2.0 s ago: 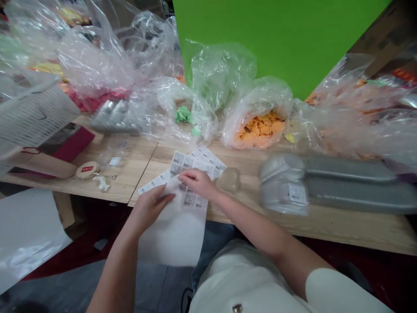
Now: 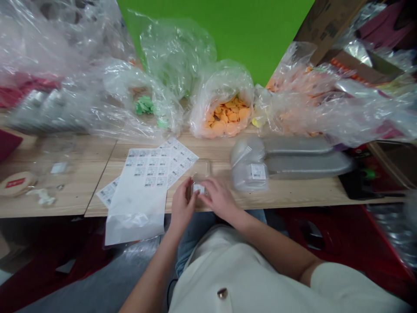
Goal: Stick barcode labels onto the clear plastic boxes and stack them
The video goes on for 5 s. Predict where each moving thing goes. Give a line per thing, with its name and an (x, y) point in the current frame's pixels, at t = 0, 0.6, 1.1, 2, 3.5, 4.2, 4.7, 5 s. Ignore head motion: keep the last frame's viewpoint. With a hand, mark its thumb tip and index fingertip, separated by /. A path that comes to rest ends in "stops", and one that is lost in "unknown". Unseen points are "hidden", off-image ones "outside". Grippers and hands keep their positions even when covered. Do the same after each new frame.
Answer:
partly used barcode label sheet: (139, 195) (139, 195) (141, 196) (154, 207) (140, 192) stops
clear plastic box: (201, 181) (200, 188) (252, 166) stops
clear plastic box: hidden hidden (199, 180) (199, 180) (198, 180) (198, 181) (195, 190) (195, 195)
white barcode label: (199, 189) (201, 194) (258, 172) stops
white barcode label: hidden hidden hidden (145, 183) (196, 187) (196, 188) (192, 197) (214, 192)
left hand: (197, 192)/(191, 179) (189, 190)/(196, 186) (128, 177)/(115, 181) (142, 189)/(145, 193) (196, 201)/(189, 178) (196, 191)/(189, 178) (176, 191)/(176, 182) (196, 199)/(191, 182)
right hand: (202, 193)/(200, 182) (213, 208)/(201, 193) (259, 187)/(252, 170) (144, 187)/(143, 188) (200, 183)/(201, 175) (201, 185)/(200, 174) (197, 201)/(189, 188) (193, 226)/(189, 193)

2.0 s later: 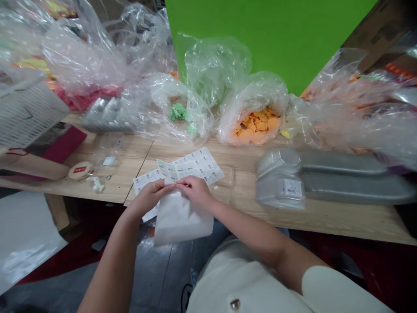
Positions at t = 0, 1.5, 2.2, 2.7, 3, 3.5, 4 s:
partly used barcode label sheet: (182, 207) (171, 190) stops
clear plastic box: (223, 184) (224, 186) (224, 187) (222, 196) (224, 202) (307, 187) (278, 172)
stack of labelled clear boxes: (280, 180) (280, 180) (280, 180) (280, 180) (280, 180) (282, 180) (261, 173)
white barcode label: (177, 183) (222, 193) (222, 194) (219, 203) (243, 202) (306, 197) (278, 177)
left hand: (176, 189)/(176, 193) (221, 208)/(216, 183) (221, 197)/(215, 183) (205, 194)/(204, 185) (226, 206)/(220, 188) (284, 204)/(267, 173) (274, 176)/(253, 163)
right hand: (176, 186)/(175, 188) (225, 190)/(226, 181) (227, 192)/(227, 181) (224, 208)/(217, 194) (224, 233)/(220, 199) (306, 211)/(304, 181) (297, 187)/(296, 173)

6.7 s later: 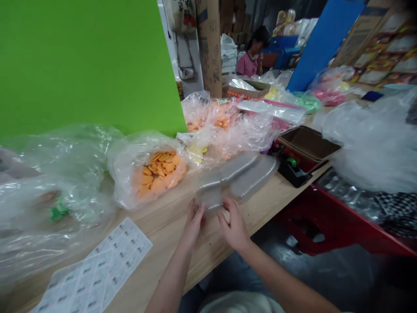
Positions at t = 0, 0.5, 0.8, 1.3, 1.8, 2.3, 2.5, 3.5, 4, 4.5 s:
stack of clear plastic boxes: (210, 195) (191, 200) (180, 217) (181, 218) (178, 224) (169, 234) (180, 234) (181, 246) (181, 246) (180, 237)
stack of clear plastic boxes: hidden hidden hidden hidden hidden hidden hidden (180, 196) (181, 229) (181, 232)
right hand: (221, 211)/(222, 197) (205, 211)/(196, 211) (197, 221)/(188, 226) (204, 225)/(207, 212) (215, 210)/(210, 202) (201, 207)/(204, 187) (226, 203)/(228, 187) (185, 200)/(168, 174) (199, 214)/(194, 207) (221, 206)/(222, 191)

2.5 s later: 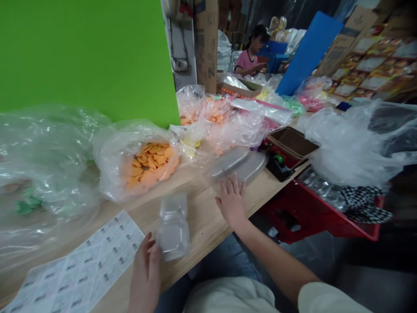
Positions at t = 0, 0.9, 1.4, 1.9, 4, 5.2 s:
partly used barcode label sheet: (55, 287) (55, 287) (55, 287) (55, 287) hidden outside
stack of clear plastic boxes: (173, 226) (177, 234) (177, 234) (175, 227) (172, 220) (172, 220)
stack of clear plastic boxes: hidden (179, 184) (176, 219) (175, 223) hidden hidden
left hand: (155, 249)/(151, 236) (185, 207)/(165, 169) (181, 222)/(171, 210) (156, 224)/(155, 213) unknown
right hand: (219, 195)/(222, 179) (186, 186)/(168, 160) (194, 204)/(188, 198) (215, 198)/(216, 183) (188, 285)/(171, 278) outside

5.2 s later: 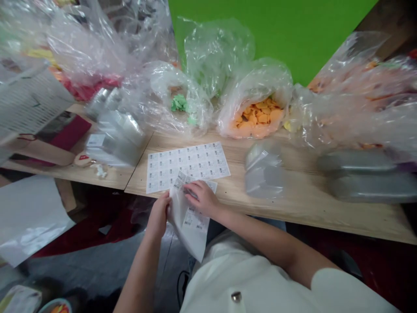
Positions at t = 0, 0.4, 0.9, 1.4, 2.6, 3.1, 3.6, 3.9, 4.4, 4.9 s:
partly used barcode label sheet: (189, 217) (198, 205) (174, 178) (185, 180) (185, 180) (179, 182) (184, 181) (186, 181) (198, 196) (195, 194)
clear plastic box: hidden hidden hidden (281, 170) (281, 165) (320, 163) (298, 175) stops
white barcode label: hidden (187, 186) (212, 171) (261, 191) (276, 172) (320, 169) (298, 184) stops
left hand: (173, 197)/(179, 191) (190, 189)/(191, 193) (186, 158)/(182, 155) (265, 198)/(261, 182) (257, 165)/(253, 156) (210, 153)/(205, 148) unknown
right hand: (187, 196)/(183, 188) (194, 186)/(190, 185) (218, 175)/(215, 171) (287, 186)/(282, 174) (282, 187)/(287, 161) (316, 181)/(324, 163) (252, 185)/(246, 175) (196, 192)/(194, 177) (200, 160)/(196, 156) (199, 160)/(198, 156)

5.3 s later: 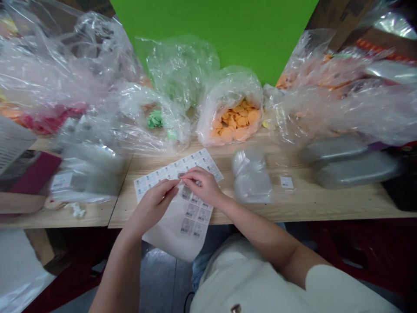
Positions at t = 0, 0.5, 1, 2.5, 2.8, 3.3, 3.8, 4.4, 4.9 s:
partly used barcode label sheet: (181, 219) (186, 214) (174, 208) (194, 207) (194, 207) (194, 207) (182, 201) (194, 219) (175, 200)
clear plastic box: hidden hidden hidden (253, 173) (253, 172) (272, 186) (285, 174) stops
white barcode label: (182, 179) (190, 173) (205, 173) (254, 181) (253, 178) (278, 196) (287, 183) stops
white barcode label: hidden hidden hidden hidden hidden hidden hidden (184, 186) (203, 166)
left hand: (178, 190)/(185, 182) (180, 183)/(183, 182) (178, 173)/(177, 168) (258, 184)/(250, 167) (243, 179)/(243, 167) (259, 187)/(251, 174) (179, 181)/(170, 180) (182, 193)/(177, 203) (174, 182)/(172, 178)
right hand: (185, 180)/(180, 179) (192, 174)/(189, 174) (207, 178)/(204, 177) (276, 171)/(276, 156) (264, 195)/(262, 175) (292, 209)/(297, 174) (295, 194)/(294, 180) (186, 190)/(184, 187) (207, 174)/(201, 169)

